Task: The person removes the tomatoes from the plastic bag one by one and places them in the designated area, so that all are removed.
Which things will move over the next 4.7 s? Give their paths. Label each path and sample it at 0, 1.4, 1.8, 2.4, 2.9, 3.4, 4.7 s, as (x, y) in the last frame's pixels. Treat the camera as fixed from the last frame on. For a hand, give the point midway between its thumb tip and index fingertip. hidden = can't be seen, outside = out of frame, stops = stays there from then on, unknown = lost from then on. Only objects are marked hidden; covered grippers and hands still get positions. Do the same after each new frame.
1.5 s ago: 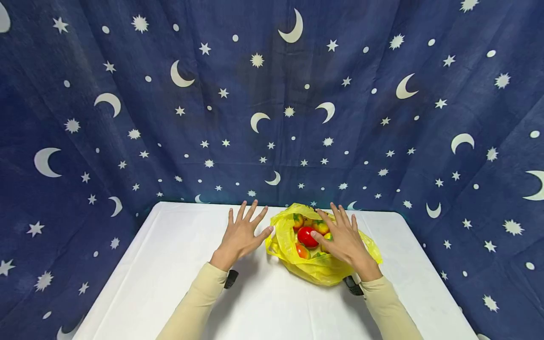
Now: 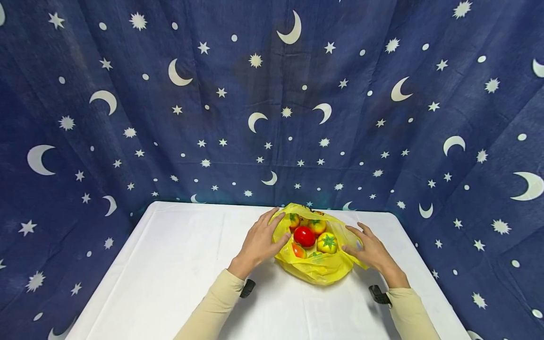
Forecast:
left hand: (288, 225) (315, 237) (320, 239) (326, 240) (328, 241) stops

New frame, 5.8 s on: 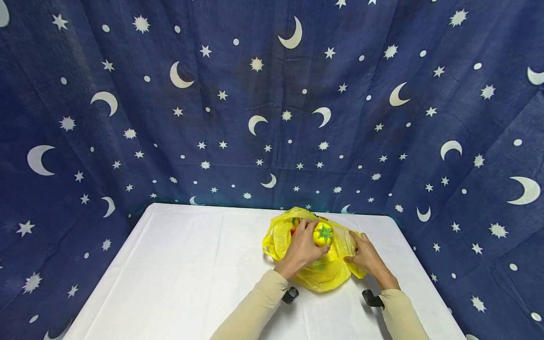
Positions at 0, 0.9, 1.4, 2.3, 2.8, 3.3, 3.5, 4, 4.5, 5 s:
yellow tomato with green stem: (323, 234) (296, 220) (282, 218) (264, 222) (254, 222) (242, 218) (239, 217) (233, 218) (236, 220) (239, 222)
left hand: (327, 235) (299, 220) (285, 218) (266, 221) (255, 222) (243, 218) (240, 217) (234, 219) (236, 220) (240, 222)

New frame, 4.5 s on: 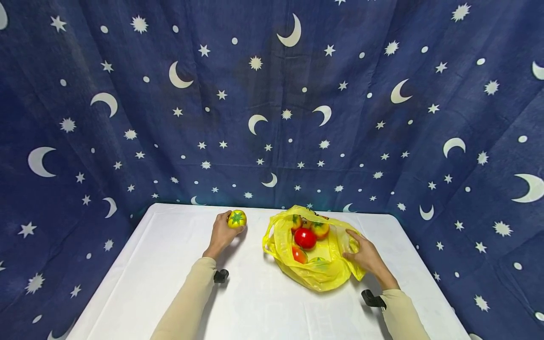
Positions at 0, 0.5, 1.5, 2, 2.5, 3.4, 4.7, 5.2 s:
left hand: (237, 220) (241, 222) (237, 215) (249, 211) (274, 218) (304, 236) (300, 253) (302, 256)

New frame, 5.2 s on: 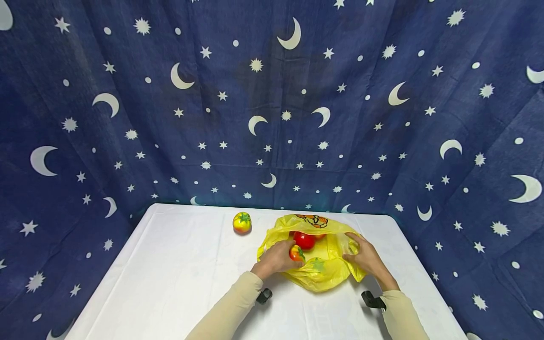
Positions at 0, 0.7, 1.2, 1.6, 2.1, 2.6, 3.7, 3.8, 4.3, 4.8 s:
red-orange tomato with green stem: (297, 253) (296, 249) (292, 243) (288, 240) (283, 238) (269, 230) (234, 219) (231, 218) (223, 217) (217, 219)
left hand: (301, 256) (300, 250) (296, 243) (292, 240) (286, 238) (271, 230) (234, 218) (231, 217) (222, 215) (216, 217)

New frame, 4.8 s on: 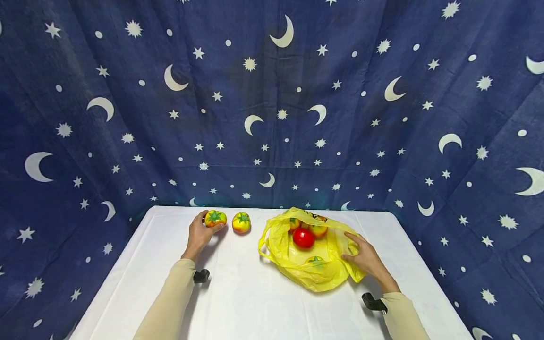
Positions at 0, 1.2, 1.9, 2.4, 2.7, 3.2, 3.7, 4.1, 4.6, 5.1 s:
left hand: (215, 218) (219, 220) (217, 216) (222, 208) (228, 207) (244, 207) (264, 210) (280, 218) (298, 227) (304, 235)

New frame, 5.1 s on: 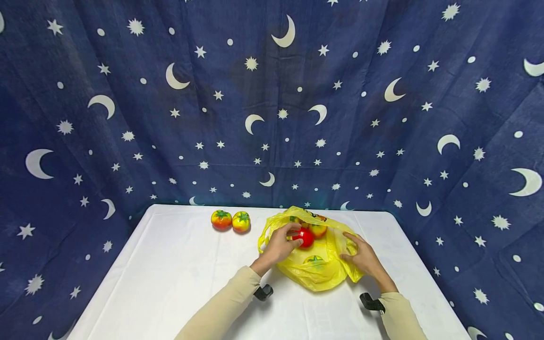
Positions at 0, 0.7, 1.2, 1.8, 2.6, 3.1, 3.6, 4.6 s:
yellow tomato with green stem: (314, 262) (314, 262) (314, 262) (314, 262) (312, 264) (311, 262) (310, 260) (303, 246)
left hand: (304, 234) (312, 250) (314, 257) (315, 262) (315, 268) (314, 266) (313, 263) (307, 247)

